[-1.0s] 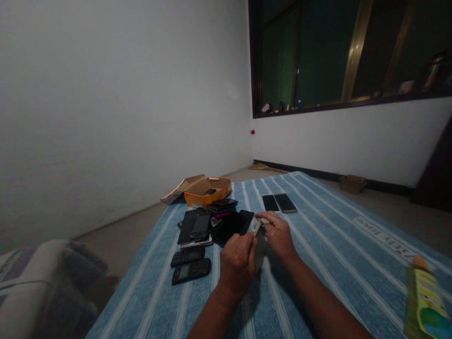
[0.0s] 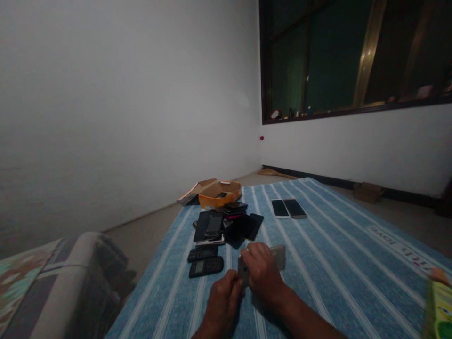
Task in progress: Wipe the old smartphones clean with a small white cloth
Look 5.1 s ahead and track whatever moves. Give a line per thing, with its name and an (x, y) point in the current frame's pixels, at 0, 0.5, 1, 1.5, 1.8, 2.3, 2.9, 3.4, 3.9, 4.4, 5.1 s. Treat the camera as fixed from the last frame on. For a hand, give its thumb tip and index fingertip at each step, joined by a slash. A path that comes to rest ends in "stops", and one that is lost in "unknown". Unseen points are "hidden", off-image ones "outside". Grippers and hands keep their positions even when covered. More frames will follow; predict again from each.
silver smartphone: (268, 261) (274, 261) (271, 263) (267, 265) (272, 263) (271, 263) (272, 262) (262, 267) (271, 261) (261, 267) (273, 258)
small white cloth: hidden hidden hidden hidden hidden (247, 277) (249, 277) (265, 263) (246, 279) (268, 260) (250, 277)
left hand: (240, 278)/(241, 289) (243, 280)/(246, 289) (241, 274)/(247, 278) (242, 271)/(247, 266) (242, 274)/(249, 274) (241, 278)/(250, 269) stops
right hand: (246, 258)/(240, 259) (248, 267)/(243, 265) (247, 276)/(236, 259) (257, 267)/(249, 265) (250, 279)/(238, 262) (252, 278)/(240, 262) (256, 278)/(242, 258) (273, 264)/(260, 253) (251, 276)/(239, 263) (275, 263)/(260, 252) (258, 276)/(243, 261)

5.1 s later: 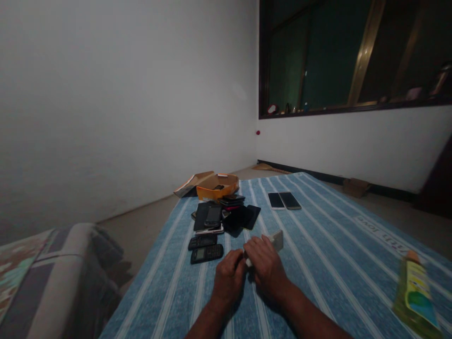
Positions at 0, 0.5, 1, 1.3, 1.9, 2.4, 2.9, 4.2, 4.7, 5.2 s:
silver smartphone: (270, 245) (260, 253) (269, 245) (260, 253) (270, 246) (261, 254) (260, 253) (271, 246) (271, 247) (260, 254)
small white cloth: (249, 262) (270, 243) (251, 260) (271, 242) (246, 265) (269, 245) (259, 253) (252, 260) (251, 261) (265, 248)
right hand: (256, 261)/(242, 247) (276, 247)/(263, 234) (257, 259)/(244, 248) (277, 245)/(264, 232) (250, 261)/(238, 252) (276, 247)/(263, 234) (265, 254)/(251, 242) (257, 260)/(244, 246) (256, 261)/(244, 248) (271, 250)/(259, 238)

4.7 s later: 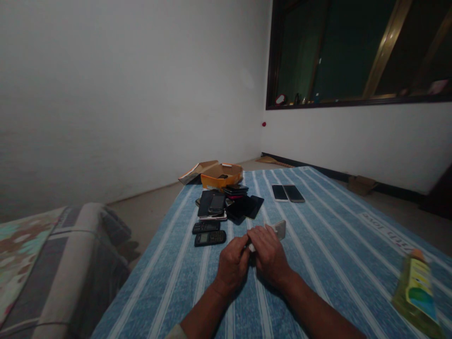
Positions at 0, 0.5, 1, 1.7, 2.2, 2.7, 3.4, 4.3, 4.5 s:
silver smartphone: (272, 235) (261, 241) (267, 237) (263, 240) (272, 235) (272, 235) (268, 238) stops
small white cloth: (252, 248) (266, 236) (257, 243) (260, 240) (254, 245) (253, 245) (259, 248) stops
right hand: (257, 247)/(245, 234) (272, 238)/(260, 226) (263, 244)/(250, 231) (266, 243)/(254, 229) (260, 246)/(247, 233) (260, 247)/(247, 231) (263, 246)/(251, 235) (258, 247)/(249, 232) (262, 245)/(254, 228)

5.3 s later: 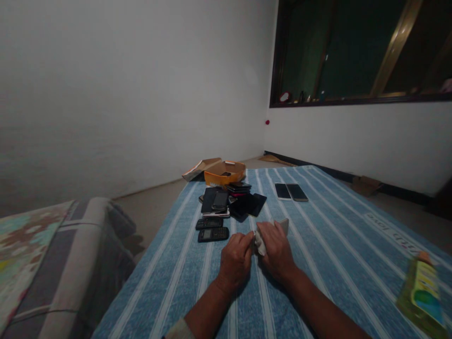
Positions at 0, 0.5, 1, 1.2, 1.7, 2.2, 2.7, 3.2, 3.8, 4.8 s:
silver smartphone: (271, 234) (268, 237) (266, 238) (272, 234) (272, 235) (270, 234) (268, 233) (267, 229) (256, 236) (258, 229)
small white cloth: (260, 245) (264, 243) (265, 242) (257, 248) (259, 246) (262, 244) (261, 248) (257, 250) (266, 240) (248, 248)
left hand: (249, 242)/(255, 235) (249, 242)/(255, 234) (249, 242)/(255, 234) (249, 242)/(255, 235) (249, 242)/(256, 235) (251, 241)/(255, 235) (250, 242)/(255, 238) (246, 243)/(253, 239) (240, 242)/(246, 236) (235, 239)/(242, 233)
right hand: (263, 243)/(255, 227) (265, 241)/(257, 225) (267, 241)/(258, 224) (260, 245)/(252, 229) (263, 244)/(253, 227) (264, 241)/(255, 228) (264, 244)/(255, 232) (259, 249)/(248, 232) (268, 240)/(258, 225) (251, 245)/(240, 234)

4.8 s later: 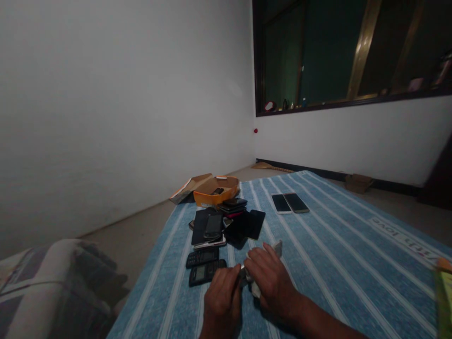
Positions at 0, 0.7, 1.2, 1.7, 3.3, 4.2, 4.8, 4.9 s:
silver smartphone: (263, 261) (263, 261) (255, 268) (256, 266) (258, 263) (262, 261) stops
small white cloth: (254, 287) (252, 287) (267, 263) (277, 245) hidden (282, 238) (260, 276) (257, 281)
left hand: (237, 279)/(245, 269) (238, 278)/(245, 268) (236, 277)/(243, 266) (236, 278)/(242, 267) (240, 280)/(244, 270) (240, 284)/(248, 274) (243, 283)/(251, 277) (243, 283)/(251, 277)
right hand: (257, 281)/(243, 269) (255, 280)/(242, 268) (273, 262)/(258, 252) (279, 249)/(268, 238) unknown

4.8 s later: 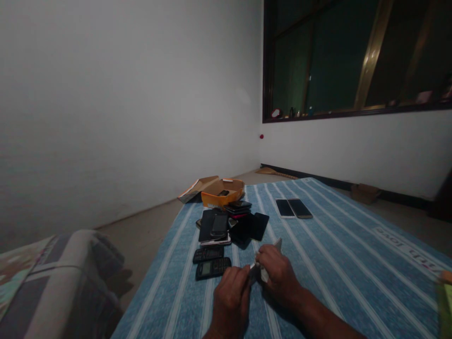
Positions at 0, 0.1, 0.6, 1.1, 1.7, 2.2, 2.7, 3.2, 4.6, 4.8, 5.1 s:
small white cloth: (263, 273) (260, 277) (261, 259) (254, 278) (250, 269) (252, 264) (268, 237) (277, 238) hidden hidden (268, 239)
right hand: (259, 263)/(255, 270) (254, 267)/(251, 273) (256, 261)/(255, 258) (254, 277)/(245, 272) (254, 270)/(243, 270) (259, 272)/(249, 272) (275, 256)/(263, 253) (284, 245)/(275, 244) (279, 246)/(267, 245) (256, 267)/(248, 273) (273, 255)/(263, 255)

